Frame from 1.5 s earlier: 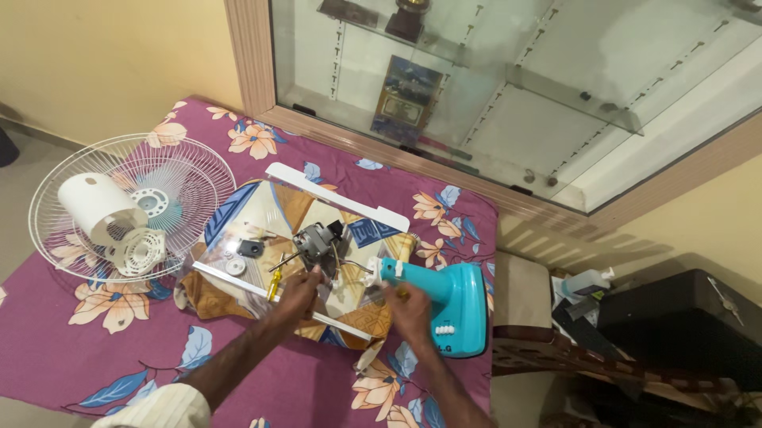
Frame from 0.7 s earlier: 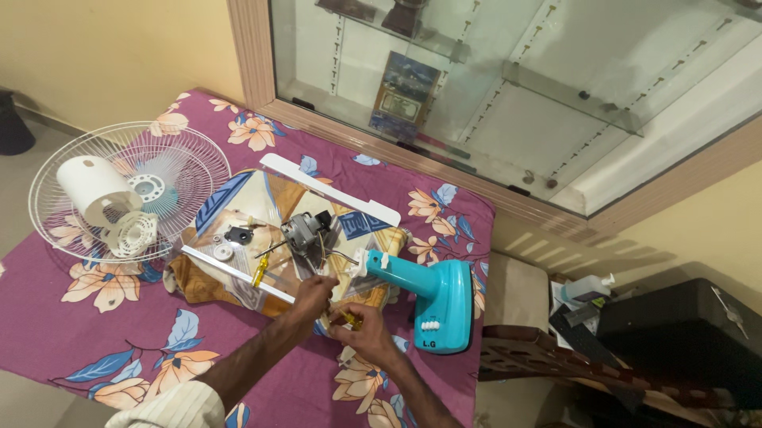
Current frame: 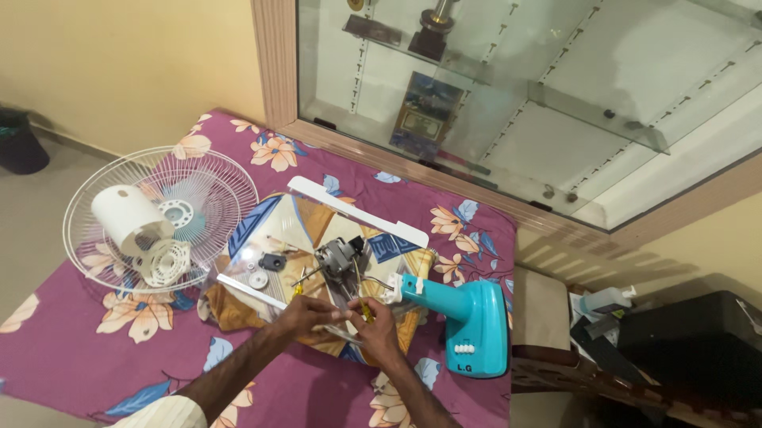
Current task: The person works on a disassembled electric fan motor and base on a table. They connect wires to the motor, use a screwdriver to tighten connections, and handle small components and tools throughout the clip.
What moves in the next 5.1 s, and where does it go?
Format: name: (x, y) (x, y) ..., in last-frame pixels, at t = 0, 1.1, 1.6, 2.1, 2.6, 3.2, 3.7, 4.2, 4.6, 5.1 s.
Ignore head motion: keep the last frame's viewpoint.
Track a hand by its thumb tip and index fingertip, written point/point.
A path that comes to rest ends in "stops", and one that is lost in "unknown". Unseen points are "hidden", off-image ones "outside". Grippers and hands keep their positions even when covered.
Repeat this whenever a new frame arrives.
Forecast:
teal fan base: (472, 325) (471, 314) (473, 302) (443, 336) (443, 335) (438, 343) (445, 345) stops
grey metal fan motor: (337, 257) (337, 257) (337, 257) (337, 257) (345, 246) (360, 262) (398, 286) stops
long yellow screwdriver: (364, 309) hidden hidden hidden hidden hidden hidden hidden hidden (415, 353)
left hand: (340, 313)/(340, 317) (358, 310)/(358, 310) (374, 305)/(376, 305) (352, 284)/(349, 275) (353, 283)/(332, 233) (358, 288)/(348, 251) (398, 319)/(388, 262) (400, 290)/(381, 264) (417, 299)/(421, 292) (367, 295)/(367, 298)
right hand: (347, 312)/(350, 307) (396, 292)/(405, 271) (401, 298)/(411, 273) (405, 291)/(423, 263) (402, 291)/(426, 279) (417, 300)/(445, 291) (446, 318)/(471, 303) (469, 334)/(503, 312) (458, 351)/(452, 361) (381, 353)/(384, 327)

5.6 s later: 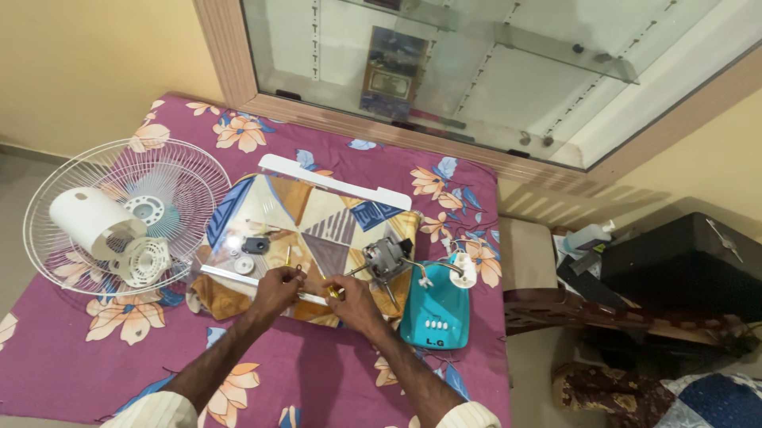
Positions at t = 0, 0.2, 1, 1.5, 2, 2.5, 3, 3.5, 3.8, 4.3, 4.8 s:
long yellow screwdriver: (333, 291) (325, 288) (318, 264) (311, 266) stops
small clear plastic bag: hidden hidden (289, 298) (292, 300) (291, 301) (268, 300) (268, 304) (273, 300) stops
thin coiled wire: hidden hidden hidden hidden (299, 297) (309, 276) (317, 270) (295, 250) hidden hidden hidden
small black capacitor: (256, 245) (256, 245) (256, 245) (256, 245) (256, 245) (256, 245) (256, 245) (256, 245) (256, 248) (274, 246) (272, 246)
left hand: (305, 273)/(307, 273) (293, 275)/(297, 265) (292, 285)/(297, 278) (291, 284)/(294, 278) (289, 286)/(288, 279) (285, 308)/(288, 302) (290, 310)/(291, 313) (251, 271)/(252, 268) (251, 253)/(250, 251) (254, 259)/(256, 257) (254, 256)/(257, 253)
right hand: (328, 300)/(325, 282) (324, 297)/(321, 282) (339, 289)/(335, 282) (307, 307)/(304, 295) (292, 319)/(291, 305) (320, 277)/(319, 271) (320, 267)/(319, 264) (291, 252)/(296, 247) (262, 255)/(261, 246) (280, 255)/(281, 248) (284, 252)/(282, 241)

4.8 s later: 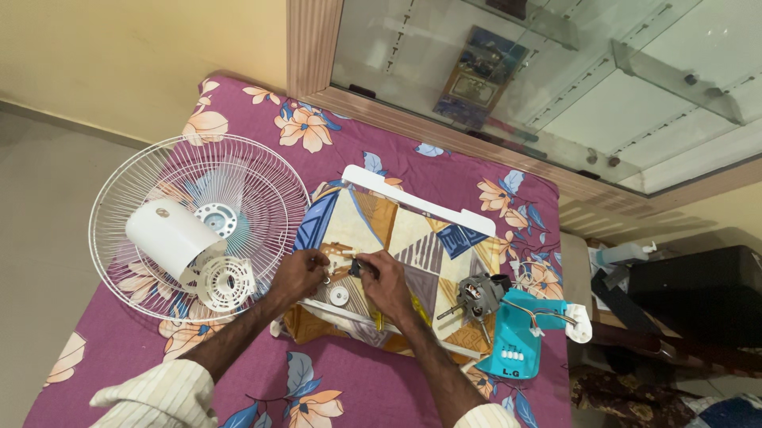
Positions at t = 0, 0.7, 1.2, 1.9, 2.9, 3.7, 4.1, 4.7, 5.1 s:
thin coiled wire: hidden hidden hidden hidden (382, 284) (385, 323) (399, 335) (408, 347) (418, 346)
left hand: (325, 270)/(325, 265) (328, 265)/(324, 266) (333, 263)/(326, 262) (325, 247)/(323, 248) (331, 280)/(332, 273) (390, 325)/(390, 314) (401, 338)/(397, 328) (413, 352)/(418, 339) (424, 349)/(422, 342)
right hand: (364, 271)/(359, 258) (358, 256)/(357, 244) (368, 259)/(366, 239) (375, 275)/(369, 256) (386, 291)/(385, 278) (395, 332)/(391, 321) (400, 346)/(395, 338) (413, 355)/(407, 346) (426, 355)/(420, 346)

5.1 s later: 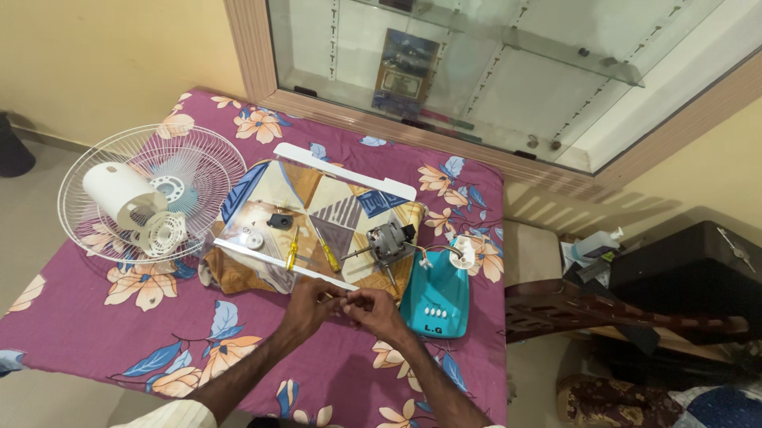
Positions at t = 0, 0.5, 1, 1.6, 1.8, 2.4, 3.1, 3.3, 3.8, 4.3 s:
thin coiled wire: (339, 300) (340, 298) (331, 285) (318, 275) (314, 276) (323, 280) (362, 292) (383, 291) (418, 285) (434, 279)
left hand: (342, 301)/(343, 296) (341, 293)/(340, 286) (327, 285)/(329, 278) (315, 274)/(314, 262) (315, 275)/(318, 267) (322, 278)/(325, 271) (366, 291)/(369, 284) (379, 294)/(384, 289) (418, 283)/(420, 284) (436, 271)/(439, 275)
right hand: (346, 308)/(344, 303) (345, 305)/(341, 296) (335, 292)/(334, 286) (320, 280)/(321, 271) (321, 279)/(319, 270) (325, 283)/(323, 278) (369, 289)/(364, 294) (386, 292)/(382, 295) (426, 285)/(419, 286) (440, 286)/(450, 275)

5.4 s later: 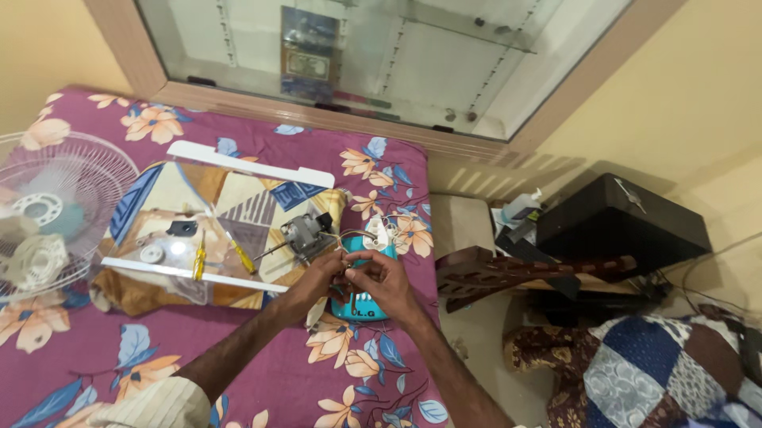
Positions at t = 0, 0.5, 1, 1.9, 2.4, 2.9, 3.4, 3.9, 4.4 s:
thin coiled wire: (343, 276) (325, 303) (343, 319) (333, 324) (332, 303) (323, 294) (318, 289) (306, 288) (304, 287)
left hand: (343, 261)/(350, 271) (321, 284)/(329, 292) (324, 290)/(333, 299) (325, 287)/(333, 298) (326, 271)/(334, 289) (308, 261)/(320, 279) (307, 261)/(320, 274) (300, 258)/(315, 275) (297, 255)/(311, 270)
right hand: (351, 274)/(346, 261) (335, 295)/(327, 283) (381, 316)/(380, 311) (381, 334)/(383, 333) (354, 308)/(354, 300) (349, 298)/(346, 288) (347, 291)/(342, 276) (333, 292)/(322, 277) (323, 286)/(316, 273)

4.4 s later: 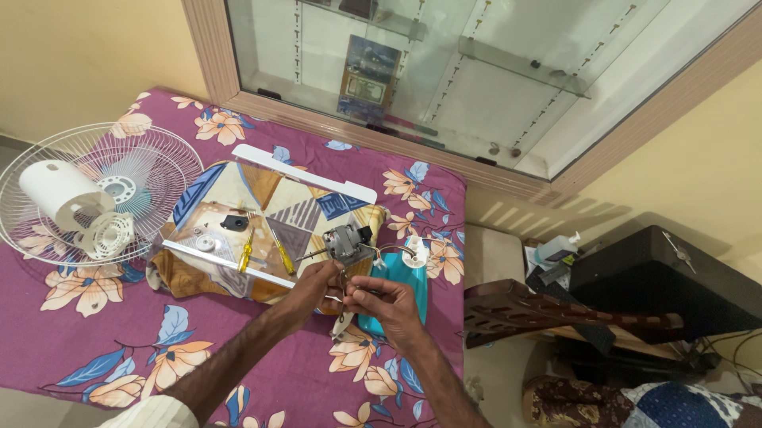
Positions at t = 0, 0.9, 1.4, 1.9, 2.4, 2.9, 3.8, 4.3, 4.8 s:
thin coiled wire: (341, 292) (351, 303) (349, 306) (347, 328) (383, 258) (390, 257) (382, 264) (366, 254) hidden
left hand: (338, 261)/(348, 278) (354, 289)/(350, 301) (348, 290)/(344, 298) (342, 321)/(345, 323) (367, 273)/(375, 265) (371, 267)/(380, 260) (380, 270)/(383, 270) (361, 254)/(373, 256) (357, 278)/(338, 234)
right hand: (360, 293)/(354, 280) (363, 298)/(357, 289) (364, 324)/(361, 322) (384, 347)/(381, 341) (389, 270)/(384, 261) (400, 264)/(399, 255) (444, 292)/(443, 286) (402, 297)/(411, 304) (398, 278)/(421, 256)

